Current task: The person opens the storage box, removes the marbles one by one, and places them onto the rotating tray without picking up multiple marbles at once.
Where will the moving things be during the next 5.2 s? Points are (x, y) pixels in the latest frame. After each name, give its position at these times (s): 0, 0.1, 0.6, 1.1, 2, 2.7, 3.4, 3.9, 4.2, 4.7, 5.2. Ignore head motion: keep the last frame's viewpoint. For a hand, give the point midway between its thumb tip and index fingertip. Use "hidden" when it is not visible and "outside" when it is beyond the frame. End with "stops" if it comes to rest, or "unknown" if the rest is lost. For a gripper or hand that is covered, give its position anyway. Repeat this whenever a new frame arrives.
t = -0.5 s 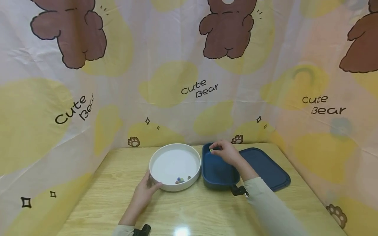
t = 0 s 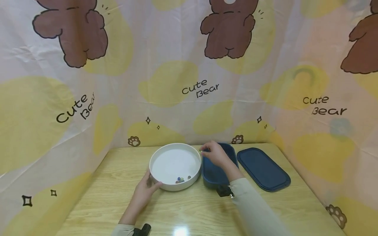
yellow-green glass marble: (201, 152) (196, 153) (183, 156) (172, 177) stops
right hand: (198, 153) (195, 153) (183, 157) (176, 158) (205, 146) (221, 146) (224, 154) (225, 155) (226, 155) (223, 150) (211, 145)

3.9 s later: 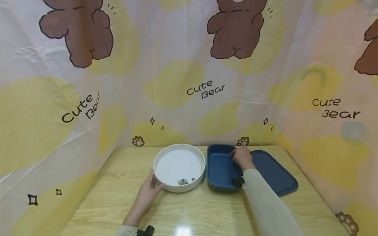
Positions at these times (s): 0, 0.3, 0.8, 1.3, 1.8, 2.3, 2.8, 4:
grayish glass marble: hidden hidden hidden (219, 148) (210, 152) (198, 155) (187, 158) (182, 173)
right hand: (230, 157) (231, 157) (228, 152) (216, 147) (207, 151) (195, 156) (183, 159) (195, 161)

